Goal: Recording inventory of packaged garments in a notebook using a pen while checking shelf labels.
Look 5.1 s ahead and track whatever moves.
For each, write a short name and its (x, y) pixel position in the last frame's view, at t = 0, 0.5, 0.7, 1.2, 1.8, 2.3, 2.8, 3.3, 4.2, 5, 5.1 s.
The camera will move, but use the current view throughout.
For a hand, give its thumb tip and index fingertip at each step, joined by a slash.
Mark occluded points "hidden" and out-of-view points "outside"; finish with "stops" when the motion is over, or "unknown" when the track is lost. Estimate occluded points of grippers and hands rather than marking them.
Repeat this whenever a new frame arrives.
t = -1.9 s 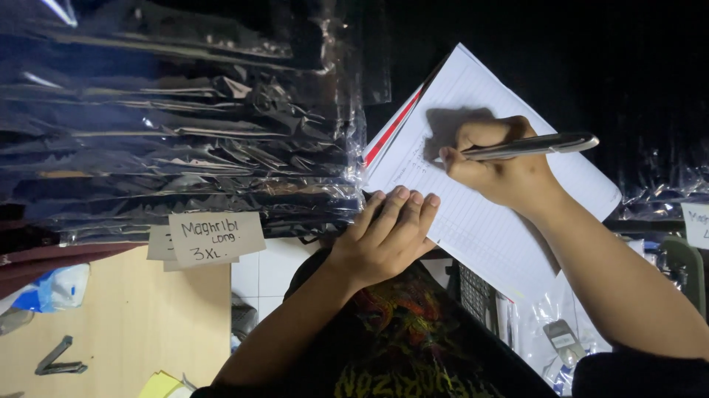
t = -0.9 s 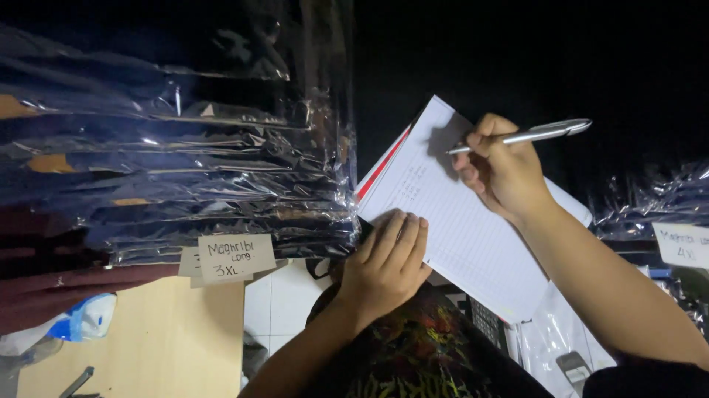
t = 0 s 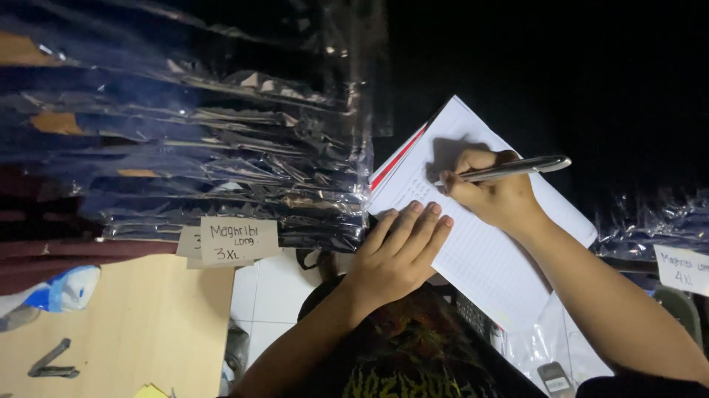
silver pen: (506, 170) (504, 171) (519, 170) (526, 159) (506, 172) (512, 169) (507, 173) (511, 172) (517, 173) (511, 170) (511, 170)
right hand: (436, 178)/(456, 189) (438, 177)/(460, 190) (448, 172)/(466, 184) (452, 165)/(467, 178) (435, 174)/(456, 186) (442, 173)/(464, 186) (433, 174)/(459, 187) (438, 169)/(464, 186) (447, 170)/(467, 184) (440, 170)/(462, 186) (437, 170)/(460, 186)

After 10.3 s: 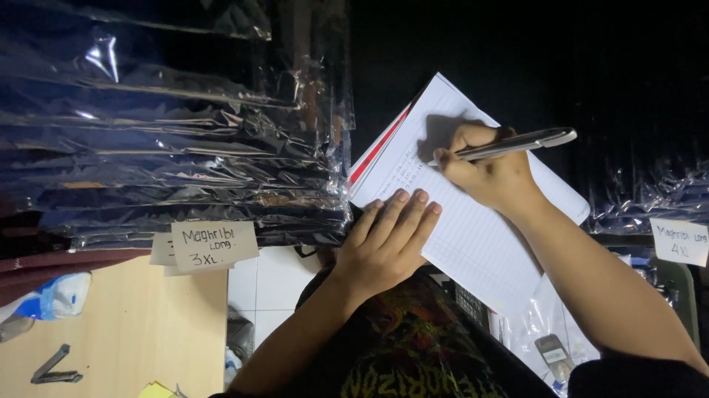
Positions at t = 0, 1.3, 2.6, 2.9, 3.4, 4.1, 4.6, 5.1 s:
silver pen: (506, 147) (495, 151) (498, 150) (570, 124) (520, 133) (501, 149) stops
right hand: (428, 155)/(454, 170) (422, 158)/(447, 171) (426, 157)/(448, 170) (508, 102)/(514, 121) (456, 150)/(457, 146) (430, 154)/(448, 165) stops

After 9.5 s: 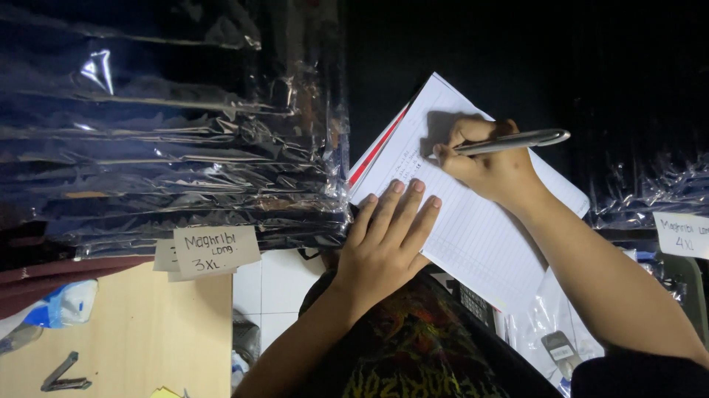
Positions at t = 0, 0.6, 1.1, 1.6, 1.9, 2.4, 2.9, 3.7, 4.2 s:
silver pen: (503, 144) (570, 107) (509, 145) (500, 143) (500, 145) (502, 143) (502, 142) (527, 131) (568, 268)
left hand: (430, 232)/(443, 199) (432, 246)/(452, 228) (442, 260)/(454, 240) (440, 263)/(447, 233) (438, 262)/(446, 234) (439, 261)/(447, 232) (437, 258)/(446, 231) (449, 276)/(448, 234) (463, 280)/(441, 240)
right hand: (436, 148)/(453, 161) (518, 94)/(522, 112) (440, 156)/(448, 155) (428, 150)/(452, 163) (427, 150)/(451, 162) (427, 148)/(449, 161) (432, 151)/(456, 163) (453, 141)/(457, 148) (509, 243)/(510, 225)

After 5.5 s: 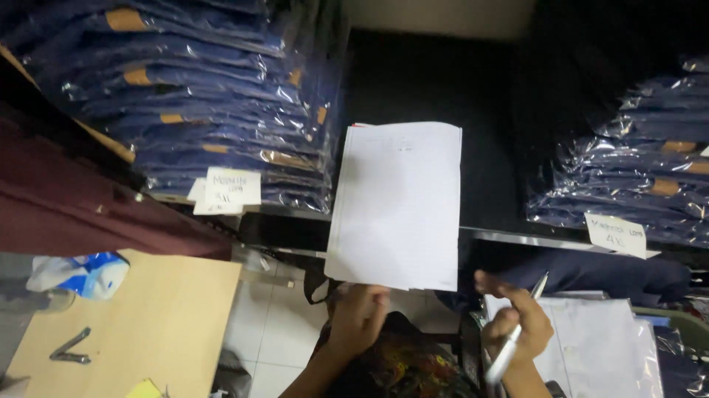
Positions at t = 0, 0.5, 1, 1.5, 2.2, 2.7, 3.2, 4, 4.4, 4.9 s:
silver pen: (515, 332) (458, 319) (370, 345) (273, 369) outside (289, 365) (272, 299) (292, 355) (302, 384) (288, 349)
lined notebook with red cover: (397, 206) (397, 206) (397, 206) (397, 206) (397, 206) (397, 206) (397, 206) (414, 304) (391, 317) (393, 332)
left hand: (384, 299)/(385, 294) (436, 349)/(442, 334) (356, 384)/(358, 345) (240, 397)/(250, 369) outside (302, 370)/(291, 373) (293, 300)/(304, 282) (333, 316)/(338, 295) (321, 396)/(340, 346) (331, 353)/(333, 353)
right hand: (502, 313)/(496, 289) (439, 308)/(459, 310) (355, 342)/(376, 327) (275, 379)/(278, 359) outside/(255, 370) (327, 389)/(337, 354) (407, 293)/(387, 259) (415, 360)/(419, 349) (373, 397)/(384, 370) (423, 389)/(475, 339)

